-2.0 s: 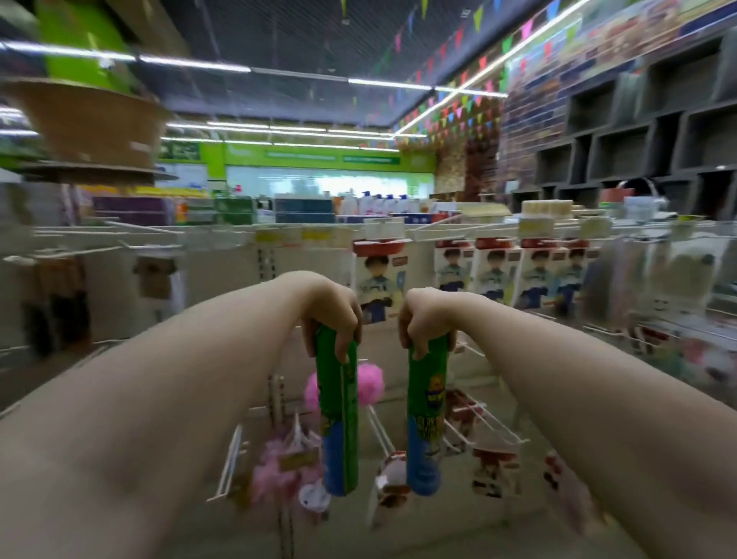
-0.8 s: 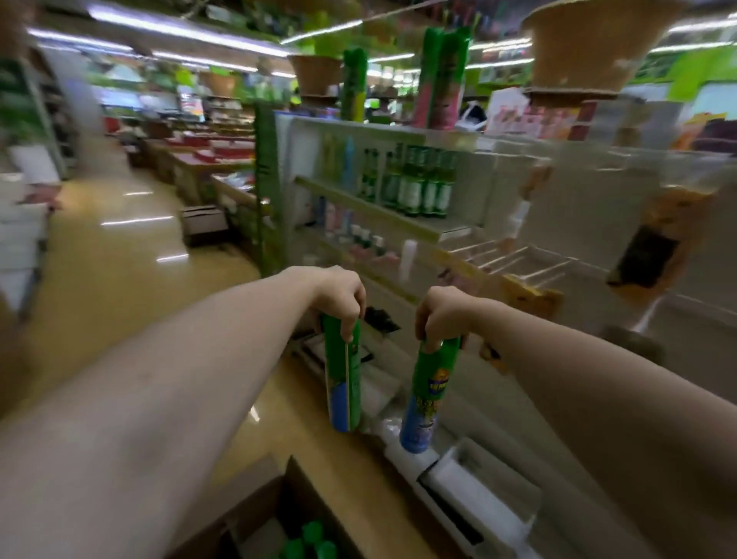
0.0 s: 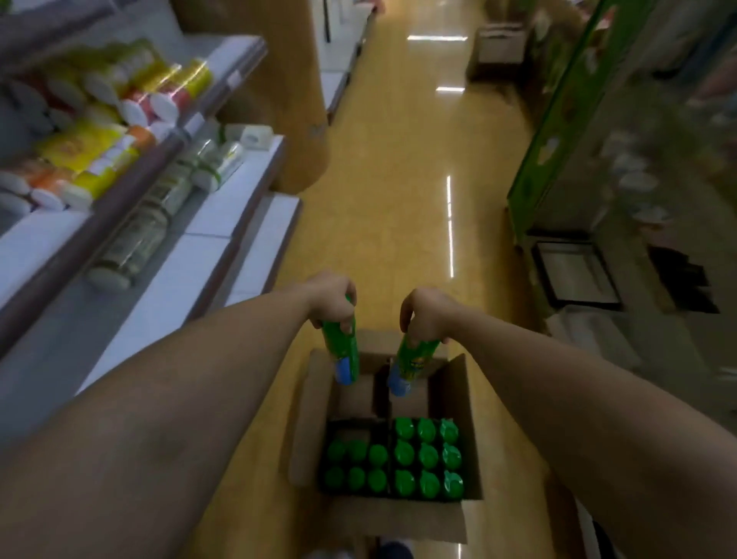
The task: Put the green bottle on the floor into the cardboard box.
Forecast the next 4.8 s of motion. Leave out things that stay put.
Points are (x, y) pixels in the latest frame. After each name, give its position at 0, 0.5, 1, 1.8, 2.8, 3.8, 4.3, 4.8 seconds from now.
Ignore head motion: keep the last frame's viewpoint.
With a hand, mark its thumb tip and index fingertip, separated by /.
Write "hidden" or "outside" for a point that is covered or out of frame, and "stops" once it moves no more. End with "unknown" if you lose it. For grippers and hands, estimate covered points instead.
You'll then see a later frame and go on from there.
green and blue spray bottle: (342, 349) (336, 378) (350, 415) (359, 437) (359, 422) hidden hidden hidden
green and blue spray bottle: (410, 361) (371, 383) (367, 414) (372, 434) (378, 423) hidden hidden hidden
left hand: (348, 329)/(349, 307) (338, 374)/(336, 354) (351, 421)/(349, 399) (365, 443)/(358, 420) (394, 243)/(381, 209) outside unknown
right hand: (411, 339)/(408, 330) (377, 376)/(372, 374) (370, 420)/(366, 407) (369, 441)/(372, 422) (419, 259)/(424, 229) outside unknown

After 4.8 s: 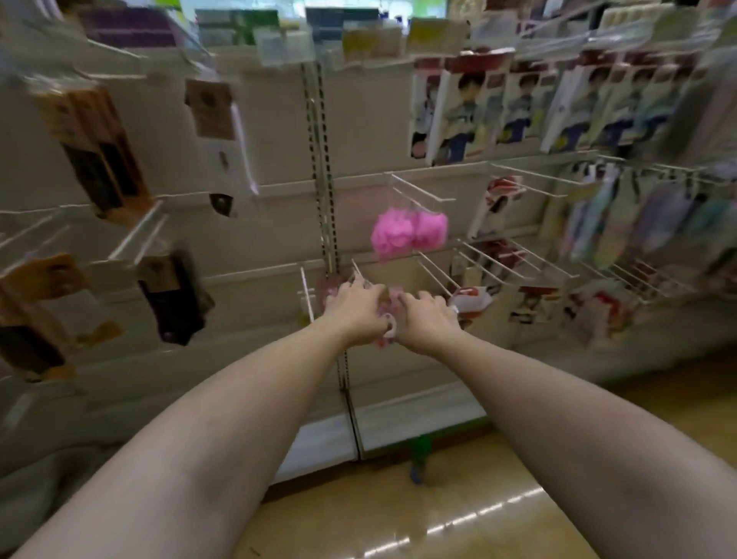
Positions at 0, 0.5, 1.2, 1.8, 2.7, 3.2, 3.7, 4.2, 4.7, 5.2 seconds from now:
green and blue spray bottle: (420, 458) (420, 458) (420, 458) (417, 461) (416, 432) (408, 356) (336, 322) (80, 399) outside outside
left hand: (390, 320)/(386, 293) (411, 371)/(408, 345) (410, 437)/(406, 422) (413, 448)/(407, 430) (399, 412)/(402, 390) (397, 331)/(393, 306) (280, 284)/(269, 237) outside outside unknown
right hand: (389, 332)/(400, 301) (425, 385)/(433, 364) (417, 443)/(425, 427) (417, 461)/(419, 442) (418, 417)/(415, 403) (402, 333)/(398, 324) (318, 281)/(304, 268) (21, 359)/outside outside outside

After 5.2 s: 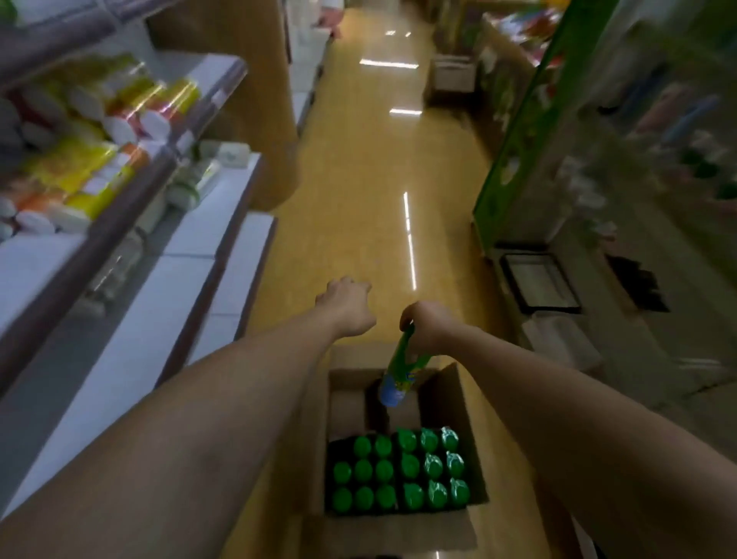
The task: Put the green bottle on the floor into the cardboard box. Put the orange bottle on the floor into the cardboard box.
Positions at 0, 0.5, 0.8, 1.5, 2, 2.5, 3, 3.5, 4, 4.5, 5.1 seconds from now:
green and blue spray bottle: (403, 367) (340, 412) (333, 430) (338, 461) (339, 460) (339, 460) hidden hidden hidden hidden hidden
left hand: (370, 314)/(364, 280) (317, 386)/(306, 367) (305, 427)/(293, 412) (312, 459)/(303, 442) (309, 446)/(299, 428) (296, 376)/(285, 357) (244, 234)/(233, 192) (212, 129)/(173, 104) outside unknown
right hand: (406, 360)/(405, 329) (349, 404)/(342, 388) (342, 430)/(335, 413) (338, 454)/(336, 450) (343, 456)/(341, 440) (328, 377)/(328, 358) (280, 235)/(287, 198) (238, 155)/(222, 112) outside unknown

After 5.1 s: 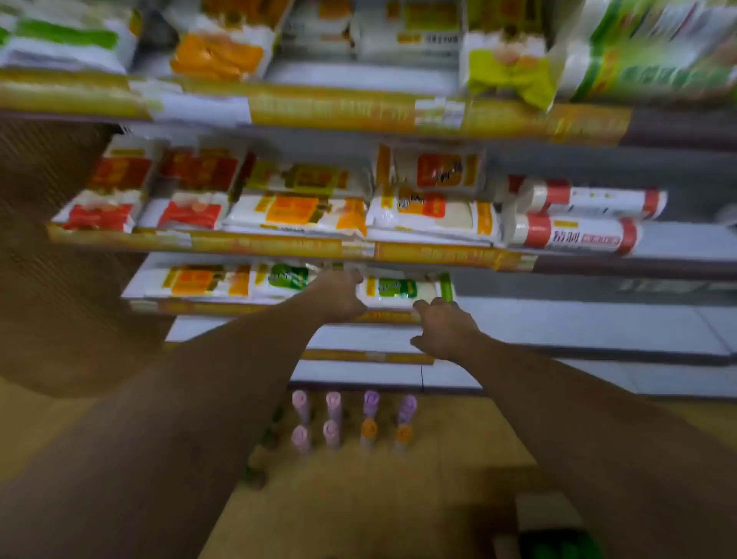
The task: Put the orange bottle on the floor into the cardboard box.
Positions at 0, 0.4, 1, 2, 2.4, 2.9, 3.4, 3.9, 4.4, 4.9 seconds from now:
white bottle with orange cap: (368, 433) (368, 433) (368, 433) (382, 415) (403, 377) (510, 365) outside outside outside outside
white bottle with orange cap: (403, 438) (403, 438) (403, 438) (408, 419) (437, 386) (565, 389) outside outside outside outside
left hand: (364, 306)/(356, 278) (377, 379)/(368, 365) (377, 447)/(370, 422) (378, 413)/(384, 399) (406, 366)/(417, 350) (533, 330)/(543, 328) outside outside outside outside
right hand: (412, 338)/(418, 307) (418, 395)/(419, 382) (410, 447)/(412, 434) (414, 420)/(406, 407) (438, 375)/(433, 362) (586, 346)/(575, 338) outside outside outside outside

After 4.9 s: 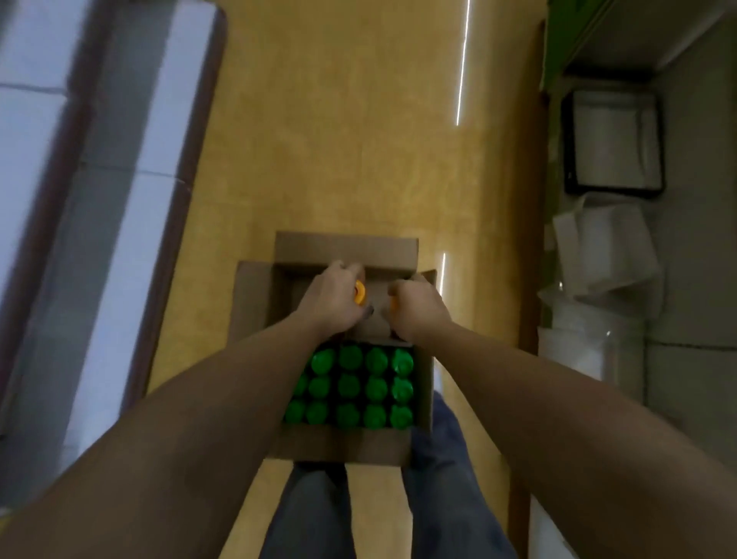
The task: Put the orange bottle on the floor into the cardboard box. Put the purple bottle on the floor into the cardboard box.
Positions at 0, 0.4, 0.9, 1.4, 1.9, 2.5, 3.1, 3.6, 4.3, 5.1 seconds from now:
white bottle with orange cap: (362, 299) (387, 313) (391, 330) (389, 334) (385, 342) stops
white bottle with orange cap: (395, 307) (404, 321) (400, 329) (399, 337) (404, 344) stops
left hand: (369, 308)/(361, 283) (384, 328)/(383, 305) (392, 342)/(391, 324) (389, 345)/(387, 321) (386, 314)/(378, 282) (275, 166)/(244, 46) unknown
right hand: (383, 310)/(390, 301) (407, 327)/(403, 318) (405, 332)/(401, 327) (403, 347)/(397, 327) (397, 320)/(402, 294) (317, 199)/(334, 114) unknown

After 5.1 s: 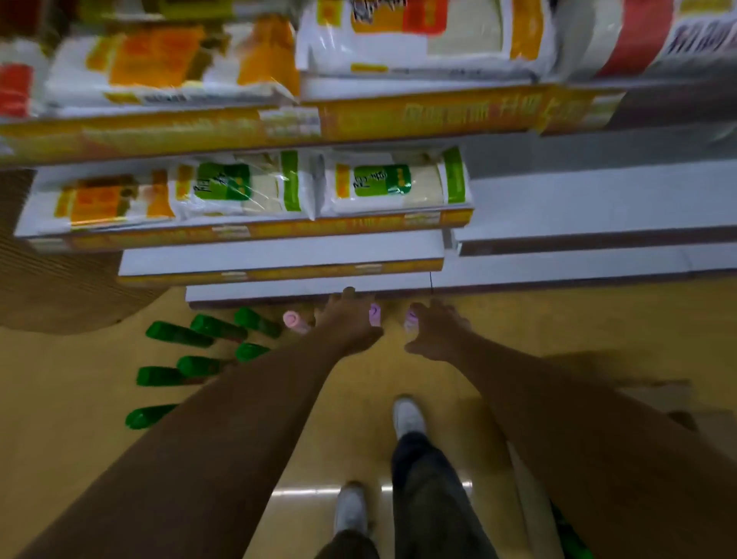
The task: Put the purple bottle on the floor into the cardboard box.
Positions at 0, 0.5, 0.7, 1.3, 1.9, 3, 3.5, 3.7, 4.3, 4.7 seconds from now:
purple-capped lavender bottle: (375, 315) (375, 315) (377, 317) (382, 323) (390, 312) hidden hidden hidden outside outside
purple-capped lavender bottle: (411, 322) (411, 322) (411, 322) (408, 326) (425, 317) hidden hidden hidden outside outside
left hand: (385, 328)/(372, 302) (391, 331)/(382, 309) (388, 327)/(382, 305) (380, 313)/(384, 307) (395, 294)/(405, 280) unknown
right hand: (404, 347)/(412, 305) (408, 336)/(413, 314) (405, 327)/(409, 308) (411, 328)/(407, 310) (430, 312)/(425, 287) unknown

